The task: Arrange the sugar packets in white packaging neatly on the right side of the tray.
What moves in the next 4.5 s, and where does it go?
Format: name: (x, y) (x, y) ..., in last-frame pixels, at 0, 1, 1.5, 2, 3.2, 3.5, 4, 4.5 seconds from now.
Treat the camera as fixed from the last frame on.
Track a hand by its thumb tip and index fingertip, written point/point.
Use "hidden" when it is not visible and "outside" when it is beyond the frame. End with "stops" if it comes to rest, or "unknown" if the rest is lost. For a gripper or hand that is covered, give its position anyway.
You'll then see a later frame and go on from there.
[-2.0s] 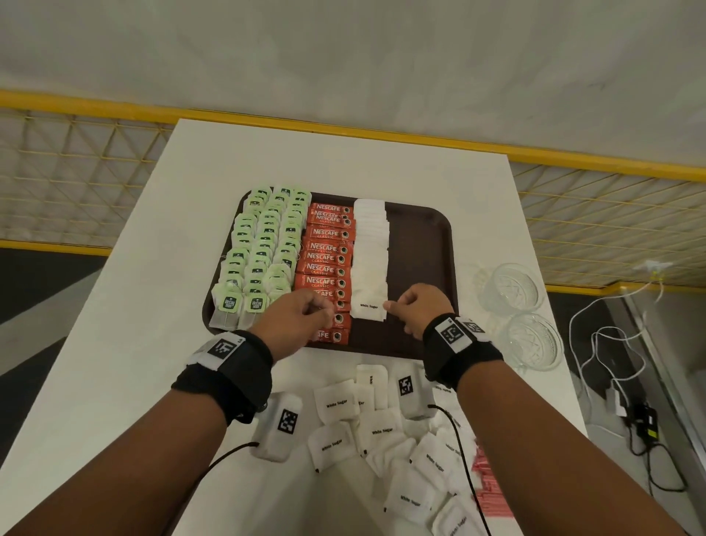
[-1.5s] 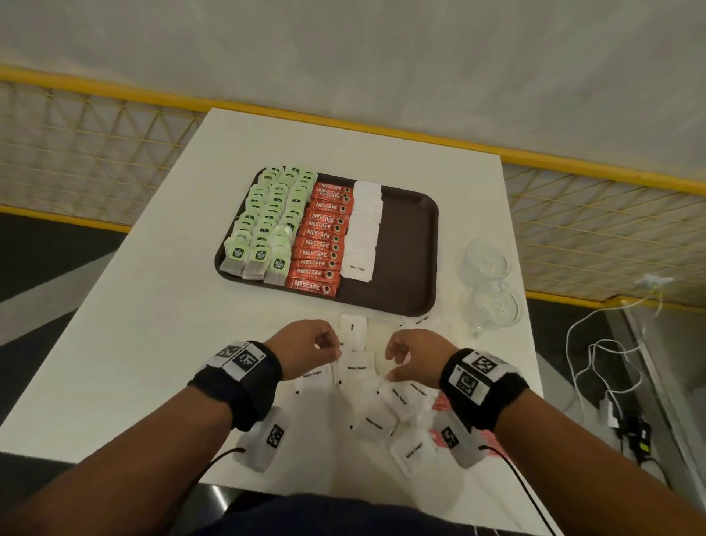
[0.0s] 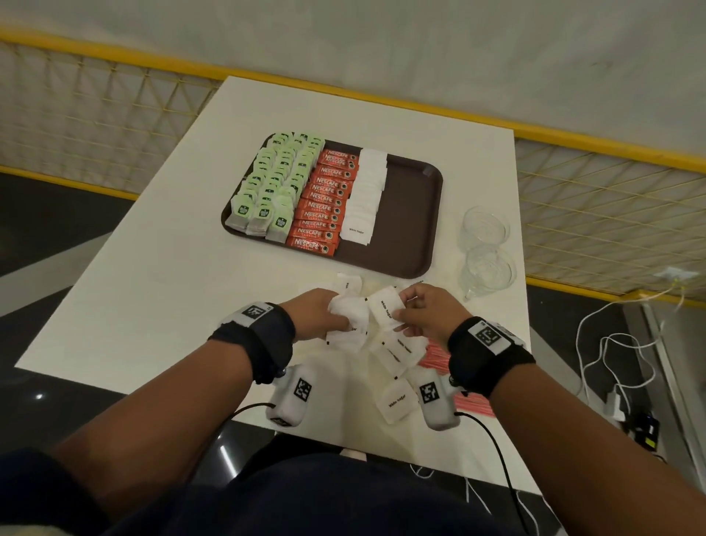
white sugar packet: (386, 306) (357, 236) hidden hidden hidden hidden hidden hidden
bunch of white sugar packets: (349, 315) (309, 223) (320, 215) (315, 216) (321, 220) (327, 223) (322, 210) (348, 167)
white sugar packet: hidden hidden (344, 233) (357, 245) (355, 247) hidden hidden hidden
white sugar packet: hidden hidden hidden (321, 222) (334, 231) (345, 240) (355, 248) (355, 248)
left hand: (350, 325)/(352, 317) (318, 228)/(317, 217) (333, 221)/(332, 212) (316, 217)/(321, 210) (329, 230)/(333, 222) (339, 233)/(340, 227) (322, 207)/(334, 209) (361, 169)/(362, 171)
right hand: (393, 316)/(397, 305) (360, 234)/(371, 223) (351, 230)/(359, 230) (365, 242)/(373, 242) (360, 226)/(371, 234) (353, 242)/(360, 242) (364, 249)/(377, 249) (365, 176)/(372, 177)

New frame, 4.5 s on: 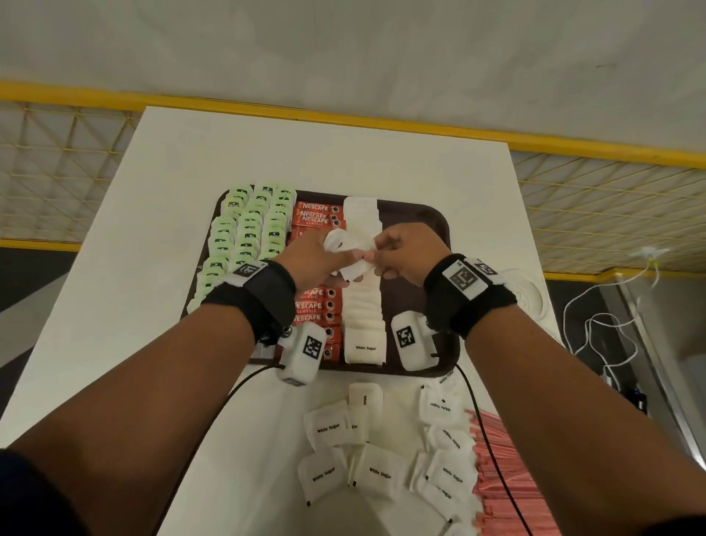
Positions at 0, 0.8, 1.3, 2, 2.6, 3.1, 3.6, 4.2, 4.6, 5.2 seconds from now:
bunch of white sugar packets: (342, 245) (334, 230) (360, 224) (394, 215) stops
white sugar packet: (355, 261) (393, 212) (393, 201) hidden hidden hidden hidden hidden hidden hidden
white sugar packet: hidden hidden hidden hidden hidden hidden hidden (384, 362) (402, 348) (400, 272)
bunch of white sugar packets: hidden hidden hidden hidden hidden hidden hidden (337, 341) (356, 336) (364, 289)
left hand: (361, 252)/(359, 247) (331, 221)/(337, 228) (364, 225)/(352, 219) (339, 218)/(338, 221) (354, 372)/(351, 375) (350, 435)/(342, 395) (352, 431)/(336, 405) (341, 347)/(342, 315) (379, 319)/(374, 326) (381, 270)/(378, 273)
right hand: (365, 255)/(372, 250) (398, 215)/(407, 220) (374, 227)/(376, 224) (404, 219)/(412, 228) (369, 391)/(379, 383) (367, 420)/(374, 384) (374, 407)/(374, 392) (398, 349)/(396, 350) (395, 324)/(396, 320) (409, 280)/(408, 277)

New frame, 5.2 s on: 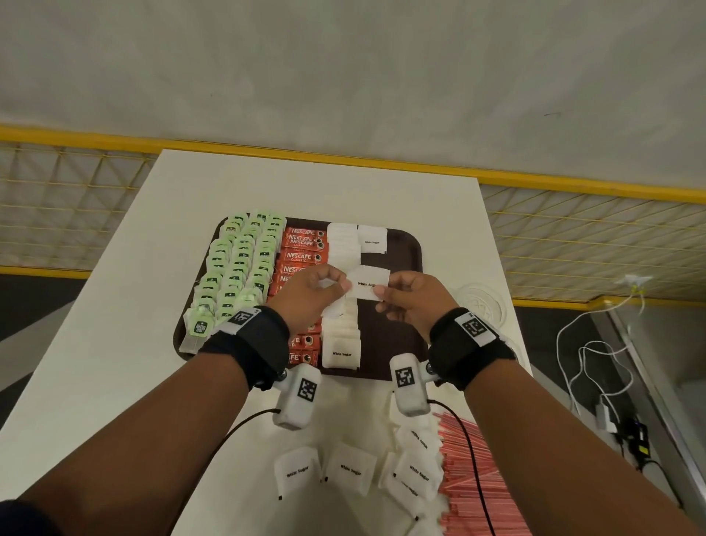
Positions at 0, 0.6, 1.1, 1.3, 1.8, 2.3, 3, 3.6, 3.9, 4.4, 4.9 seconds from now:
white sugar packet: (368, 283) (377, 248) hidden hidden hidden hidden hidden hidden hidden hidden hidden
bunch of white sugar packets: (335, 296) (320, 262) (330, 269) (332, 265) (324, 266) (334, 257) (384, 257) (378, 261) stops
white sugar packet: hidden hidden (342, 260) (350, 259) (375, 252) hidden hidden hidden hidden hidden hidden
left hand: (350, 279)/(348, 283) (322, 260)/(319, 234) (331, 263)/(335, 253) (333, 256)/(336, 247) (317, 259)/(318, 249) (325, 251)/(321, 249) (323, 252)/(325, 253) (325, 289)/(328, 291) (367, 373)/(367, 376) (365, 475)/(367, 437) (352, 473)/(353, 439)
right hand: (376, 289)/(377, 288) (382, 249)/(389, 249) (349, 240)/(354, 246) (355, 260)/(357, 258) (378, 254)/(387, 255) (342, 251)/(347, 253) (388, 263)/(392, 260) (375, 279)/(390, 288) (384, 389)/(397, 388) (416, 484)/(428, 448) (404, 495)/(418, 460)

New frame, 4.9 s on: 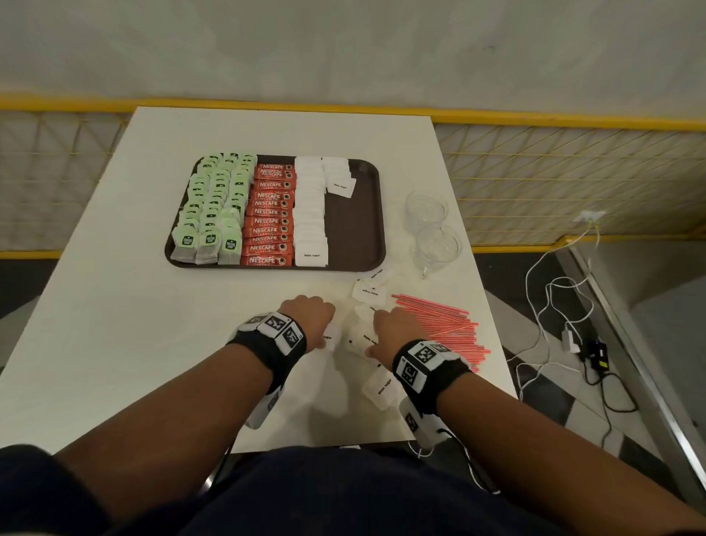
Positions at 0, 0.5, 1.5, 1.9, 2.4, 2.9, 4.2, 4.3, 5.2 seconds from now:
bunch of white sugar packets: (332, 332) (329, 334) (310, 232) (291, 177) (289, 164) (287, 170) (292, 178) (293, 179) (297, 183)
white sugar packet: hidden hidden (327, 236) (317, 192) (317, 181) (340, 186) hidden hidden hidden
white sugar packet: hidden hidden hidden hidden hidden (304, 176) (343, 192) (341, 194) hidden
left hand: (324, 339)/(325, 317) (321, 341)/(319, 322) (306, 207)/(324, 218) (307, 186)/(308, 175) (304, 172)/(304, 163) (289, 172)/(286, 165) unknown
right hand: (367, 349)/(379, 326) (364, 353)/(372, 332) (320, 250)/(325, 234) (315, 194)/(329, 191) (318, 180)/(329, 183) (343, 185)/(350, 186) (348, 189)/(350, 187) (345, 192)/(349, 192) (346, 195)/(351, 197)

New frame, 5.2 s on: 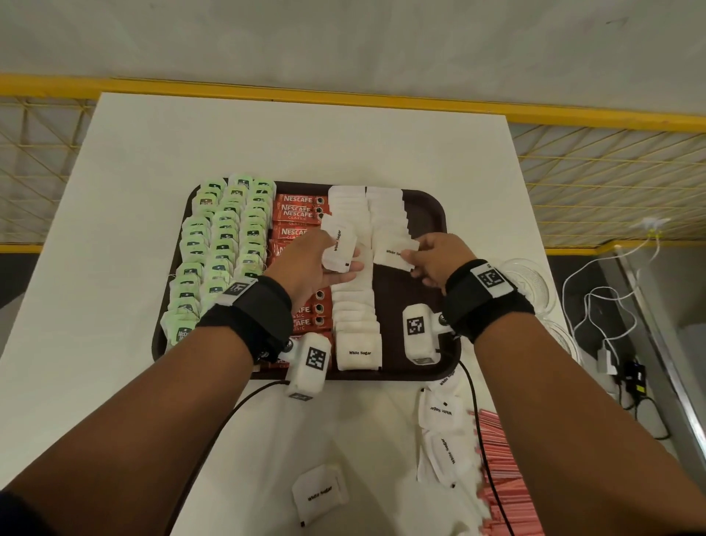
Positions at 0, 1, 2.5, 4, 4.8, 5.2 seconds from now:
bunch of white sugar packets: (339, 244) (333, 255) (391, 279) (398, 284) stops
white sugar packet: hidden hidden hidden hidden (452, 408) (448, 357)
bunch of white sugar packets: hidden hidden hidden (442, 443) (444, 446) (406, 401)
left hand: (333, 242)/(347, 236) (320, 248)/(338, 239) (345, 278)/(348, 270) (454, 462)/(420, 414) (453, 470)/(428, 434) (420, 415)/(412, 389)
right hand: (402, 252)/(408, 253) (406, 254)/(411, 253) (404, 276)/(416, 278) (451, 434)/(443, 390) (451, 422)/(451, 399) (455, 363)/(447, 346)

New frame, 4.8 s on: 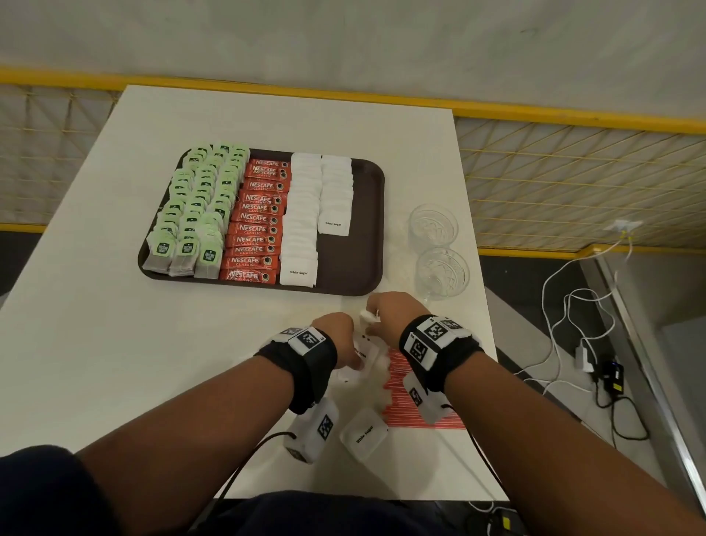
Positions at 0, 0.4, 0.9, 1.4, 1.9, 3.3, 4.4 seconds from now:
white sugar packet: (370, 317) (364, 271) (339, 232) (335, 231) hidden hidden hidden
bunch of white sugar packets: (362, 348) (327, 301) (280, 225) (279, 216) (292, 221) (286, 222) (338, 245)
left hand: (364, 364)/(351, 341) (337, 313)/(335, 296) (291, 234)/(291, 219) (285, 229)/(289, 215) (303, 237)/(303, 224) (298, 227)/(299, 217) (292, 231)/(296, 226)
right hand: (366, 326)/(371, 313) (368, 275)/(364, 263) (344, 228)/(345, 218) (339, 224)/(349, 215) (303, 220)/(303, 207) (332, 229)/(340, 227) (348, 246)/(354, 246)

